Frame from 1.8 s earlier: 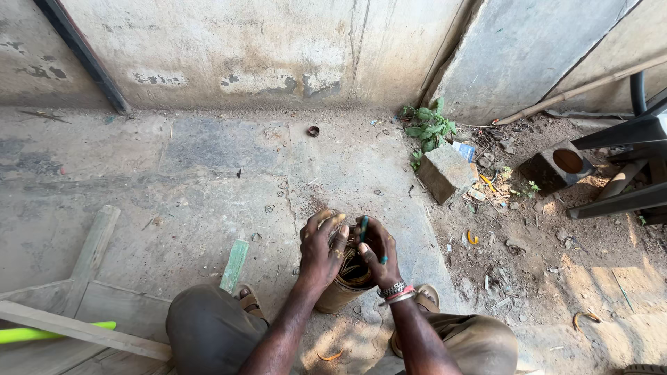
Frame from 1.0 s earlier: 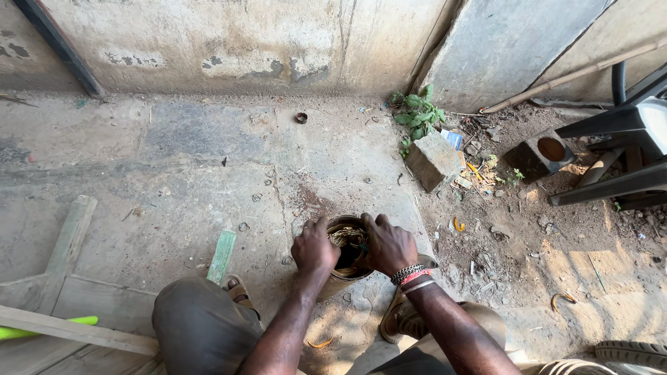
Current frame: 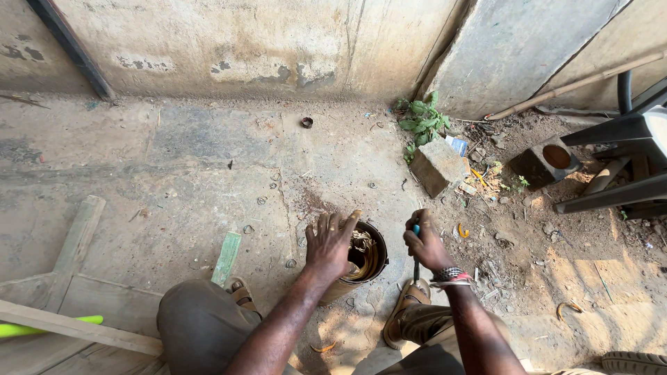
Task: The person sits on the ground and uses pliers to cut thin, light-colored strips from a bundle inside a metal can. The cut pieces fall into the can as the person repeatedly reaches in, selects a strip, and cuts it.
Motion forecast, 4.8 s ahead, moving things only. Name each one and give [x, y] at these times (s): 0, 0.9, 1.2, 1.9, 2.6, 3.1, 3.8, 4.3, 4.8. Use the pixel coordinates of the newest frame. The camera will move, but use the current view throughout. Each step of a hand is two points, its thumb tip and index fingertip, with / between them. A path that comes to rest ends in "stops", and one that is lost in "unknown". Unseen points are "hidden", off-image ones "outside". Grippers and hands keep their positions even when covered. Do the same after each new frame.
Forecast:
teal-handled cutting pliers: [417, 250] [411, 265] [387, 251] [369, 258] [361, 242] [422, 220] [398, 253] [400, 240] [427, 263]
left hand: [351, 264]/[356, 209] [347, 265]/[359, 222] [374, 271]/[377, 234] [368, 224]/[367, 212] [351, 227]/[346, 215] [346, 264]/[338, 221] [332, 251]/[326, 224] [336, 261]/[329, 228] [348, 273]/[349, 220]
right hand: [405, 224]/[410, 223] [419, 260]/[423, 240] [394, 253]/[396, 232] [385, 290]/[392, 287] [357, 257]/[364, 214] [422, 201]/[429, 213] [357, 258]/[363, 216] [366, 247]/[362, 227] [425, 249]/[428, 237]

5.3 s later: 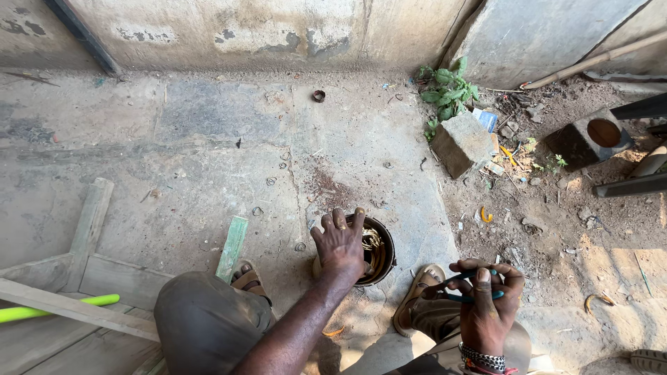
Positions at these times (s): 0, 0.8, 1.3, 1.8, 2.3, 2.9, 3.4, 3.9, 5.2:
teal-handled cutting pliers: [455, 289] [429, 272] [385, 257] [373, 257] [374, 256] [376, 251] [364, 231] [466, 223] [402, 267]
metal can with bundle of strips: [360, 253] [360, 252] [355, 266] [355, 266] [352, 268] [351, 268] [340, 269] [354, 250] [356, 258]
left hand: [351, 258]/[355, 199] [364, 259]/[357, 202] [392, 235]/[393, 226] [373, 218]/[375, 209] [367, 235]/[375, 218] [381, 236]/[368, 210] [358, 250]/[348, 206] [356, 262]/[347, 204] [323, 243]/[323, 215]
right hand: [484, 270]/[493, 266] [452, 276]/[454, 254] [411, 262]/[408, 257] [390, 281]/[400, 283] [381, 266]/[398, 273] [379, 259]/[391, 247] [360, 248]/[364, 202] [492, 205]/[492, 221] [379, 256]/[389, 234]

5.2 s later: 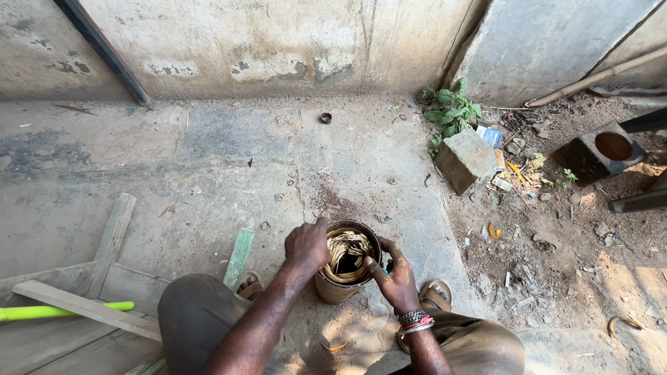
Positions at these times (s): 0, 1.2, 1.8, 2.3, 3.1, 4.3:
teal-handled cutting pliers: [391, 271] [396, 274] [394, 272] [393, 270] [392, 270] [357, 254]
metal can with bundle of strips: [345, 261] [346, 268] [342, 261] [343, 258] [341, 259] [329, 259]
left hand: [319, 252]/[319, 226] [343, 249]/[373, 219] [342, 267]/[369, 225] [342, 249]/[366, 215] [334, 243]/[363, 205] [352, 216]/[351, 210]
right hand: [368, 261]/[378, 241] [375, 258]/[377, 256] [374, 255]/[376, 254] [373, 254]/[376, 253] [373, 255]/[377, 254] [382, 267]/[386, 260]

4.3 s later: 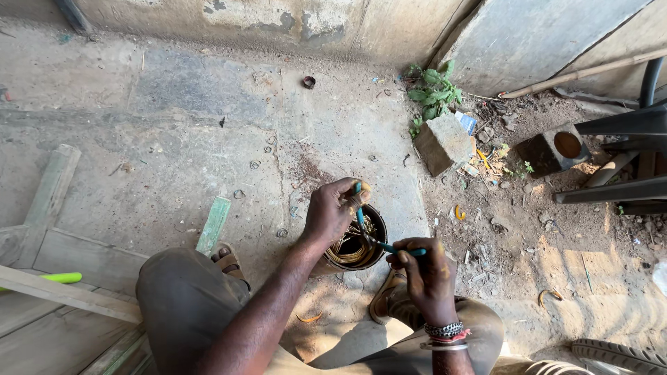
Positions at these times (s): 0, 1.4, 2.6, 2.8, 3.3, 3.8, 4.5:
teal-handled cutting pliers: [372, 235] [377, 248] [363, 240] [362, 241] [364, 244] [364, 244] [367, 219]
left hand: [366, 195]/[364, 189] [376, 227]/[374, 214] [359, 199]/[350, 187] [358, 204]/[352, 191] [373, 214]/[365, 202] [361, 206]/[361, 192] [382, 247]/[365, 198]
right hand: [403, 251]/[407, 244] [393, 261]/[399, 258] [388, 264]/[394, 260] [384, 264]/[391, 261] [378, 264]/[383, 257] [378, 274]/[384, 267] [360, 246]/[383, 195]

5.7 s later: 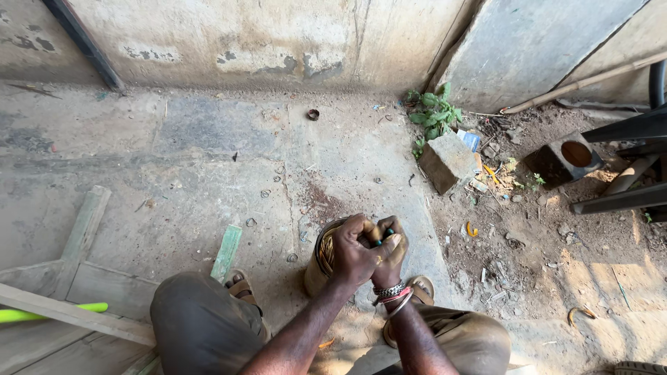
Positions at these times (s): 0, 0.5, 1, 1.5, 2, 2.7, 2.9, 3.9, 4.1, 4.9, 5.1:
teal-handled cutting pliers: [379, 241] [413, 254] [396, 253] [395, 254] [396, 257] [406, 258] stops
metal can with bundle of strips: [333, 258] [350, 261] [353, 254] [351, 253] [349, 254] [349, 259] [349, 259] [347, 259] [351, 259] stops
left hand: [399, 236]/[377, 229] [338, 266]/[354, 211] [336, 269]/[352, 217] [324, 255]/[340, 204] [331, 260]/[338, 208] [345, 264]/[380, 239] [354, 253]/[382, 238] [355, 261]/[378, 247] [367, 244]/[377, 237] [348, 251]/[381, 229] [349, 242]/[374, 231]
right hand: [355, 237]/[379, 219] [390, 248]/[395, 229] [375, 247]/[372, 227] [373, 245]/[371, 229] [372, 250]/[372, 231] [381, 257]/[381, 245] [382, 259]/[382, 248] [381, 257]/[388, 253] [384, 256]/[390, 251] stops

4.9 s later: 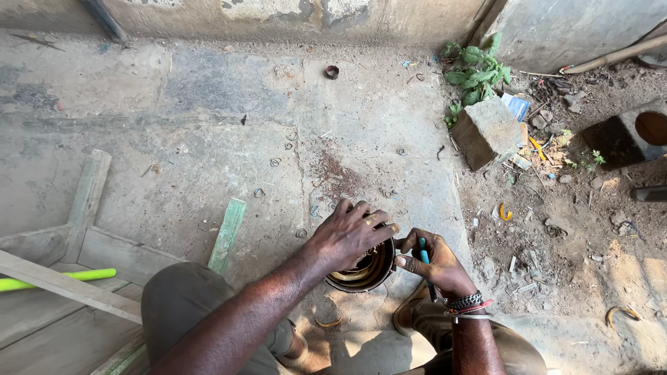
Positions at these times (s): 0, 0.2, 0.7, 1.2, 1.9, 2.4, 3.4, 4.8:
teal-handled cutting pliers: [426, 265] [426, 265] [420, 265] [451, 241] [421, 257] [360, 250] [357, 258] [368, 254]
metal can with bundle of strips: [359, 258] [358, 258] [353, 251] [358, 249] [350, 255] [338, 257] [345, 257] [347, 255]
left hand: [353, 248]/[393, 228] [356, 238]/[386, 228] [350, 262]/[362, 201] [345, 261]/[359, 205] [339, 246]/[349, 196] [336, 249]/[343, 198] [346, 248]/[352, 202] [348, 269]/[352, 203]
right hand: [395, 261]/[406, 255] [395, 263]/[407, 256] [406, 247]/[404, 236] [449, 225]/[453, 226] [447, 272]/[465, 233] [368, 280]/[344, 239] [366, 278]/[349, 257] [379, 273]/[368, 217]

